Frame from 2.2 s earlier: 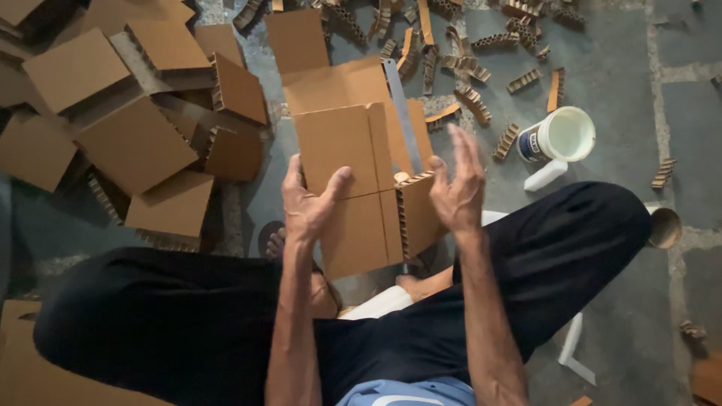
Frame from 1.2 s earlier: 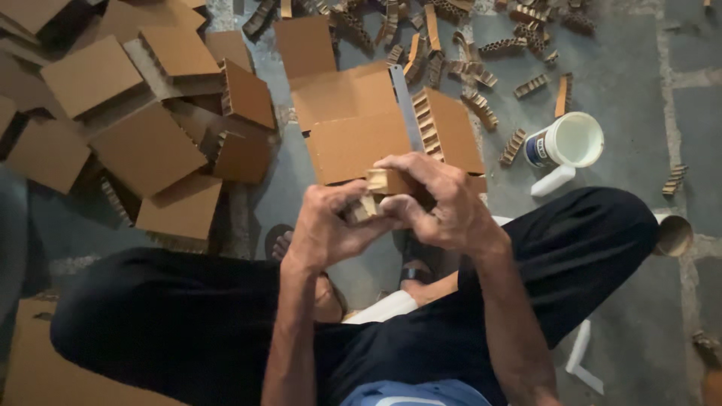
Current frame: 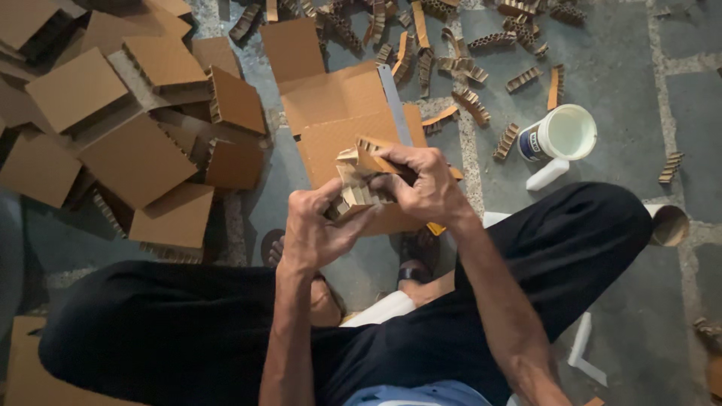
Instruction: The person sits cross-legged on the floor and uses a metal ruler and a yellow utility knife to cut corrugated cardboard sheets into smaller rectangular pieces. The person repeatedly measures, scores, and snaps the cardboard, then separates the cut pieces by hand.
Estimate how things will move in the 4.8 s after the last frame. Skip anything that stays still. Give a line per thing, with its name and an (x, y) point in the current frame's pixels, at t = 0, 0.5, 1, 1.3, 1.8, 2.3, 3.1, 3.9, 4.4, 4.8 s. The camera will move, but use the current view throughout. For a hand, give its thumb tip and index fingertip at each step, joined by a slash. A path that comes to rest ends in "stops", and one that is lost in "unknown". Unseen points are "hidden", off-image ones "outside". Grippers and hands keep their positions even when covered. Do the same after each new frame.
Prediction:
folded honeycomb cardboard piece: (367, 201) (372, 202) (365, 209) (350, 200) (358, 203) (352, 202) (344, 198) (338, 196) (327, 192) (335, 195)
long narrow cardboard strip: (378, 153) (382, 139) (377, 156) (386, 129) (392, 128) (399, 122) (381, 120) (508, 152) hidden hidden
left hand: (374, 207)/(360, 190) (384, 205)/(369, 185) (355, 208)/(341, 182) (358, 220)/(343, 200) (370, 220)/(363, 200) (362, 220)/(353, 199) (364, 227)/(366, 207) (348, 219)/(351, 203) (327, 215)/(337, 198) (327, 209)/(343, 190)
right hand: (382, 176)/(370, 155) (373, 156)/(377, 153) (402, 189)/(402, 163) (393, 175)/(399, 157) (390, 157)/(382, 160) (387, 149)/(381, 145) (386, 170)/(406, 168) (560, 124)/(516, 142) (695, 62)/(609, 36) (468, 203)/(407, 165)

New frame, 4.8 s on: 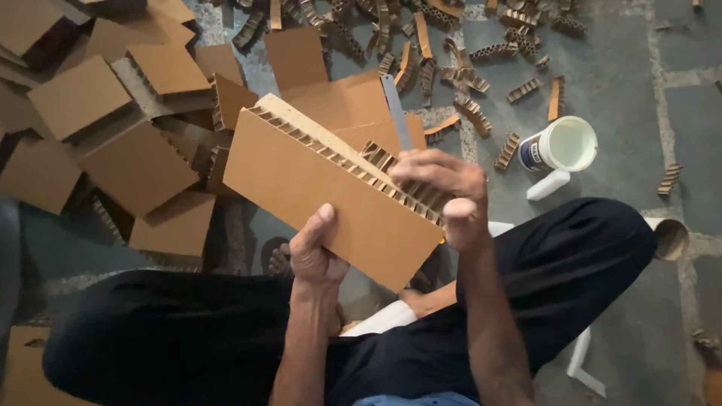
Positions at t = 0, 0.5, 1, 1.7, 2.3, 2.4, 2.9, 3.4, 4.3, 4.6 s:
folded honeycomb cardboard piece: (333, 197) (335, 198) (377, 192) (364, 204) (376, 221) (376, 220) (304, 149) (238, 90) stops
yellow utility knife: (441, 231) (441, 231) (441, 231) (441, 231) (441, 231) (441, 231) (441, 231) (404, 193) (366, 141) (362, 135)
short narrow cardboard strip: hidden hidden hidden (379, 203) (398, 196) (398, 193) hidden hidden hidden hidden
left hand: (325, 211)/(342, 192) (328, 210)/(343, 188) (368, 213)/(367, 195) (379, 208)/(359, 203) (396, 251)/(388, 223) (396, 249)/(391, 220) (300, 204)/(241, 140) (300, 148)/(232, 136) (354, 190)/(344, 134) (357, 189)/(342, 133)
right hand: (471, 211)/(408, 170) (675, 256)/(636, 206) (419, 140)/(445, 75) (396, 176)/(402, 160) (372, 206)/(392, 185) (394, 183)/(405, 183) (516, 95)/(577, 51) (400, 206)/(412, 188) (373, 145)/(373, 129) (372, 143)/(370, 140)

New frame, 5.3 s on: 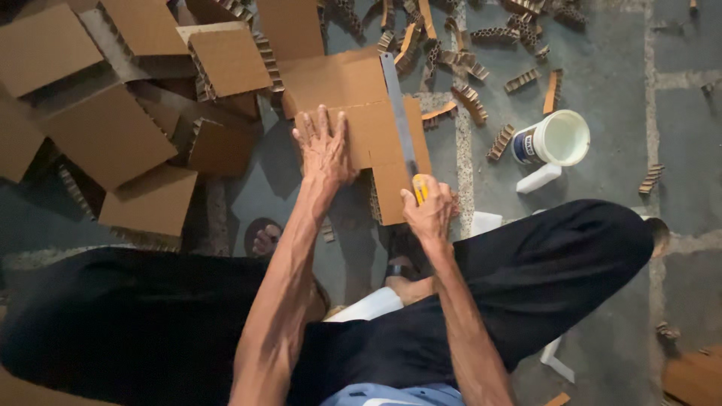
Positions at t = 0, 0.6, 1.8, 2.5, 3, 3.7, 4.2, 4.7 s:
metal ruler: (402, 120) (368, 139) (373, 148) (375, 156) stops
yellow utility knife: (421, 193) (394, 220) (404, 236) (409, 239) (407, 231) stops
left hand: (355, 175)/(340, 114) (372, 184)/(355, 118) (373, 191)/(362, 122) stops
right hand: (406, 191)/(419, 176) (385, 217)/(391, 200) (389, 223)/(396, 217) (395, 232)/(398, 221) (395, 231)/(396, 214) stops

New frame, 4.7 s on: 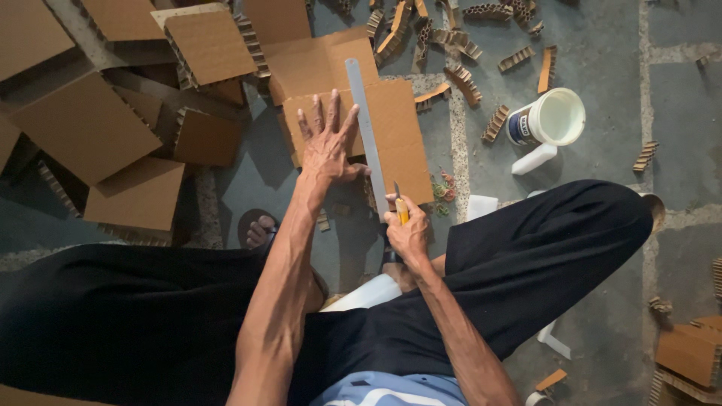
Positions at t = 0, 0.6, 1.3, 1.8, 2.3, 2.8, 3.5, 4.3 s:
yellow utility knife: (402, 213) (402, 213) (402, 213) (402, 212) (406, 211) (387, 136) (377, 122) (404, 217)
right hand: (390, 215)/(391, 199) (389, 214)/(390, 198) (389, 214)/(391, 198) (392, 215)/(389, 198) (392, 210)/(400, 195) (381, 127)/(384, 108) (365, 103)/(364, 94) (399, 213)/(393, 198)

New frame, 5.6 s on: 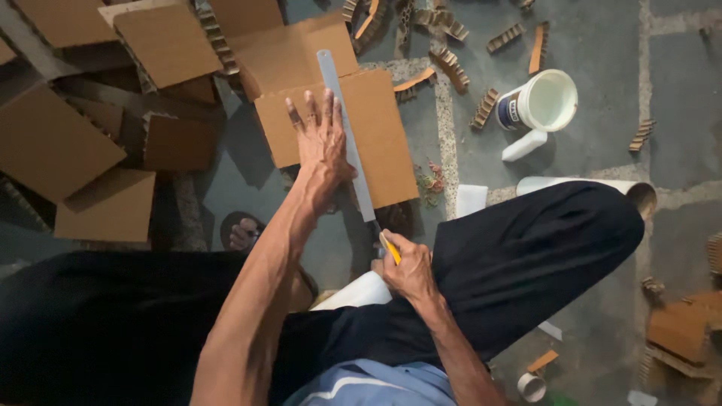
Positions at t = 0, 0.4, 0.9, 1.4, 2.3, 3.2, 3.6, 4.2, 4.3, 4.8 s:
metal ruler: (346, 135) (345, 139) (372, 135) (323, 160) (306, 163) stops
yellow utility knife: (391, 250) (383, 217) (410, 220) (398, 191) (365, 129) (371, 193) (379, 216) (378, 231) (379, 232) (376, 238)
left hand: (351, 180)/(333, 100) (352, 179)/(334, 98) (328, 177)/(307, 93) (328, 170)/(308, 98) (326, 174)/(314, 102) (318, 159)/(309, 100) (319, 165)/(311, 101) stops
right hand: (390, 245)/(387, 228) (369, 213)/(382, 209) (392, 203)/(402, 203) (392, 182)/(403, 156) (355, 107)/(346, 95) (370, 196)/(365, 178) (378, 219)/(372, 200) (374, 228)/(371, 212) (375, 228)/(372, 212) (373, 239)/(372, 219)

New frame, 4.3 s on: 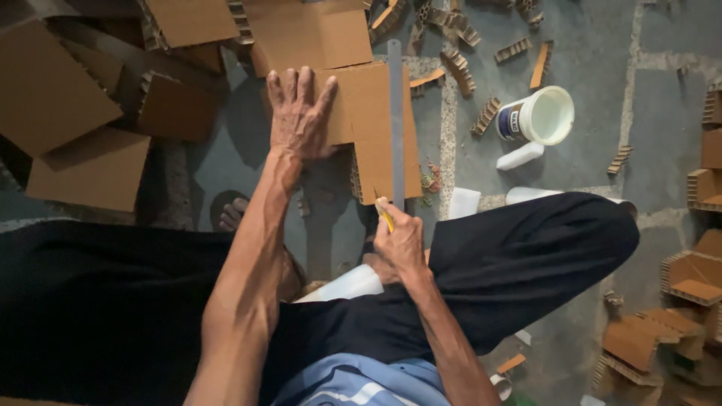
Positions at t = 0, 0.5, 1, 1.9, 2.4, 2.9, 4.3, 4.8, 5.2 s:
L-shaped cardboard sheet: (354, 106) (354, 106) (354, 106) (354, 106) (354, 106) (354, 106) (330, 114) stops
metal ruler: (396, 124) (396, 124) (396, 124) (396, 124) (396, 124) (396, 124) (368, 106) (371, 95) (371, 95)
yellow utility knife: (386, 219) (382, 225) (376, 122) (365, 95) (382, 195) (387, 239) (388, 197) (371, 127) (364, 105)
left hand: (334, 147)/(332, 79) (335, 147)/(330, 79) (333, 148)/(328, 81) (331, 142)/(331, 77) (330, 146)/(329, 79) (330, 147)/(327, 76) (342, 210)/(311, 152) (354, 213)/(338, 135) (356, 217)/(337, 136)
right hand: (383, 215)/(381, 199) (378, 226)/(379, 206) (371, 112)/(378, 90) (367, 94)/(363, 92) (384, 194)/(377, 182) (384, 233)/(383, 216) (375, 174)/(383, 167) (365, 104)/(372, 86) (358, 87)/(356, 78)

